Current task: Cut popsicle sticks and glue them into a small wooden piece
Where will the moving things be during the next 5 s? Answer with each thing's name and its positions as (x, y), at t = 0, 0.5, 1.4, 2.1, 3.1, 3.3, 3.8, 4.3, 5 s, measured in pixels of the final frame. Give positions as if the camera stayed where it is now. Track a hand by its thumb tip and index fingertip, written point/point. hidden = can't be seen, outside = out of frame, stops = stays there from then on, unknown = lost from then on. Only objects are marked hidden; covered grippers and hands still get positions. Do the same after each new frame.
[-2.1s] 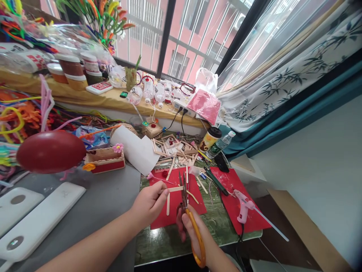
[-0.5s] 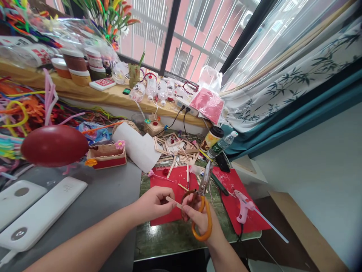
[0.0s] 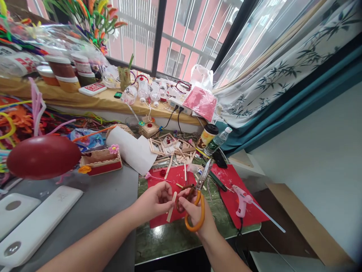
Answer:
orange-handled scissors: (198, 196) (210, 197) (197, 186) (201, 195) (202, 219) (206, 201) (204, 208) (192, 217) (185, 214)
popsicle stick, trimmed short: (172, 206) (177, 189) (175, 192) (171, 192) (172, 195) (173, 196) (172, 185) (175, 184) (174, 188)
left hand: (176, 204)/(171, 197) (178, 202)/(175, 199) (166, 195)/(166, 194) (163, 195)/(166, 193) (167, 195)/(169, 195) (166, 195)/(169, 196) (168, 187)/(169, 189) (169, 186)/(168, 192) (169, 192)/(167, 199)
right hand: (180, 196)/(185, 195) (190, 190)/(197, 191) (184, 186)/(190, 186) (191, 198)/(196, 199) (200, 219)/(193, 226) (203, 207)/(208, 205) (197, 213)/(201, 208) (190, 221)/(186, 218) (175, 218)/(176, 215)

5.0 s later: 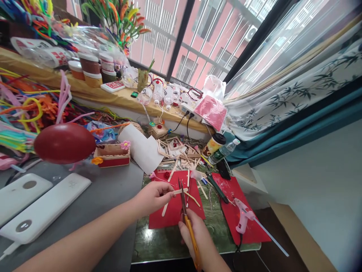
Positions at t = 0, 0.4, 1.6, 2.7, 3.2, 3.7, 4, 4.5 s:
orange-handled scissors: (187, 218) (187, 215) (180, 213) (178, 213) (179, 212) (178, 212) (178, 212) (181, 210)
left hand: (175, 194)/(171, 201) (177, 196)/(172, 202) (170, 187)/(163, 201) (173, 188)/(168, 209) (171, 188)/(166, 208) (172, 188)/(167, 208) (172, 189)/(168, 209) (171, 189)/(163, 202)
right hand: (177, 221)/(177, 218) (177, 215)/(176, 217) (173, 225)/(167, 210) (167, 227)/(167, 209) (167, 225)/(169, 205) (170, 226)/(167, 204) (165, 224)/(167, 204) unknown

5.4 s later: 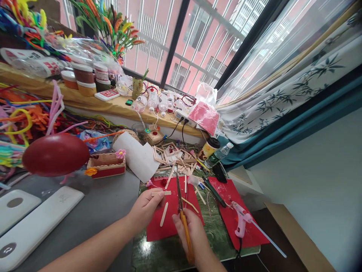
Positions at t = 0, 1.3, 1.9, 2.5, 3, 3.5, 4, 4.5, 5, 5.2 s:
orange-handled scissors: (182, 215) (205, 214) stops
popsicle stick, trimmed short: (166, 193) (169, 185) (169, 187) (169, 193) (170, 205) (170, 204) (174, 206) stops
wooden popsicle stick: (169, 178) (174, 178) (174, 180) (169, 208) (169, 201) (170, 200) (173, 200) (168, 201) (165, 195) (165, 196)
wooden popsicle stick: (164, 214) (164, 214) (164, 214) (164, 214) (164, 214) (164, 214) (170, 210) (168, 213) stops
left hand: (164, 192)/(159, 207) (166, 184)/(164, 186) (167, 185)/(163, 185) (171, 194)/(166, 187) (162, 204)/(162, 204) (165, 204)/(167, 204) (170, 215)/(168, 217) (162, 204)/(157, 204) (160, 196)/(157, 197) (158, 196)/(156, 199)
right hand: (171, 215)/(175, 220) (178, 182)/(172, 180) (177, 182)/(175, 183) (176, 200)/(172, 199) (174, 208)/(172, 205) (176, 208)/(173, 209) (178, 211)/(177, 215) (184, 212)/(181, 208) (191, 205)/(187, 197) (182, 206)/(178, 203)

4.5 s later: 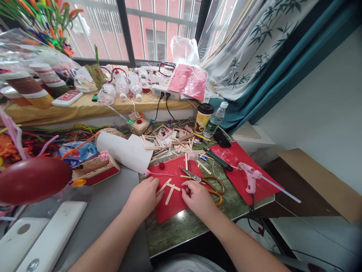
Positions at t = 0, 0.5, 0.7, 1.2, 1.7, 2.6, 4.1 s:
popsicle stick, trimmed short: (174, 187) (174, 187) (173, 187) (174, 179) (171, 184) (169, 186) (172, 184)
wooden popsicle stick: (164, 186) (160, 181) (161, 182) (167, 179) (171, 181) (169, 183) (165, 180)
left hand: (161, 189)/(157, 191) (158, 183)/(156, 185) (156, 183)/(156, 186) (168, 181)/(167, 178) (171, 183)/(171, 181) (168, 186)/(170, 181) (166, 180)/(164, 174)
right hand: (186, 190)/(182, 187) (189, 182)/(184, 176) (182, 185)/(177, 184) (176, 184)/(177, 184) (172, 184)/(173, 184) (170, 190)/(169, 187) (172, 188)/(174, 188)

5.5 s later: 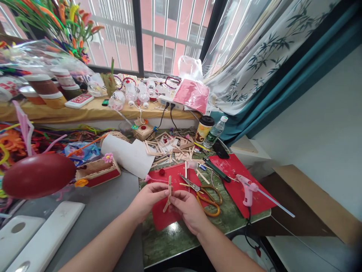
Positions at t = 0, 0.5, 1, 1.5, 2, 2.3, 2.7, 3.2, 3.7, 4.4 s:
popsicle stick, trimmed short: (170, 191) (186, 169) (182, 171) (177, 174) (163, 189) (163, 193) (163, 193) (164, 189) (162, 194) (167, 189)
wooden popsicle stick: (170, 186) (156, 177) stops
wooden popsicle stick: (186, 169) (183, 170) (180, 171) (177, 172) (163, 195) (163, 196) (163, 195) (164, 192) (161, 198) (167, 189)
left hand: (170, 191)/(172, 189) (158, 179)/(156, 173) (158, 178)/(157, 180) (158, 178)/(160, 178) (161, 185)/(164, 184) (163, 189)/(165, 187) (162, 190)/(163, 186) (163, 186)/(165, 182) (167, 188)/(170, 187) (169, 190)/(171, 192)
right hand: (170, 196)/(170, 197) (189, 171)/(187, 173) (185, 167)/(184, 168) (176, 170)/(178, 172) (163, 197)/(168, 196) (162, 198)/(167, 198) (161, 198)/(162, 196) (162, 193)/(164, 192) (167, 184)/(168, 181) (172, 184)/(172, 184)

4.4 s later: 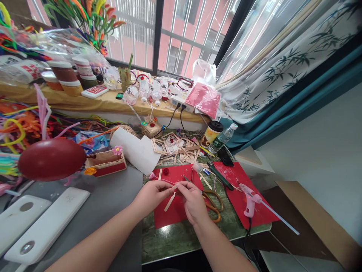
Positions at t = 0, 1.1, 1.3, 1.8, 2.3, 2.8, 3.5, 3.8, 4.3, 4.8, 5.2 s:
orange-handled scissors: (210, 201) (205, 201) (206, 205) (194, 200) (180, 210) (174, 209) (168, 209) (167, 208) (173, 206) stops
popsicle stick, trimmed short: (173, 188) (168, 180) (169, 183) (168, 180) (168, 182) (168, 185) (166, 186) stops
wooden popsicle stick: (173, 188) (169, 180) (170, 182) (169, 180) (169, 181) (169, 184) (167, 185) stops
left hand: (175, 190)/(177, 192) (171, 182)/(170, 185) (171, 184)/(171, 187) (170, 182)/(170, 185) (170, 183)/(171, 187) (171, 184)/(171, 192) (169, 184)/(165, 191) stops
right hand: (179, 184)/(177, 184) (210, 212)/(208, 201) (198, 213)/(201, 205) (199, 204)/(188, 195) (178, 224)/(180, 197) (179, 217)/(177, 199) (179, 217)/(174, 199) (177, 217)/(174, 200) (178, 209)/(178, 204) (174, 205)/(176, 205) (176, 204)/(178, 205)

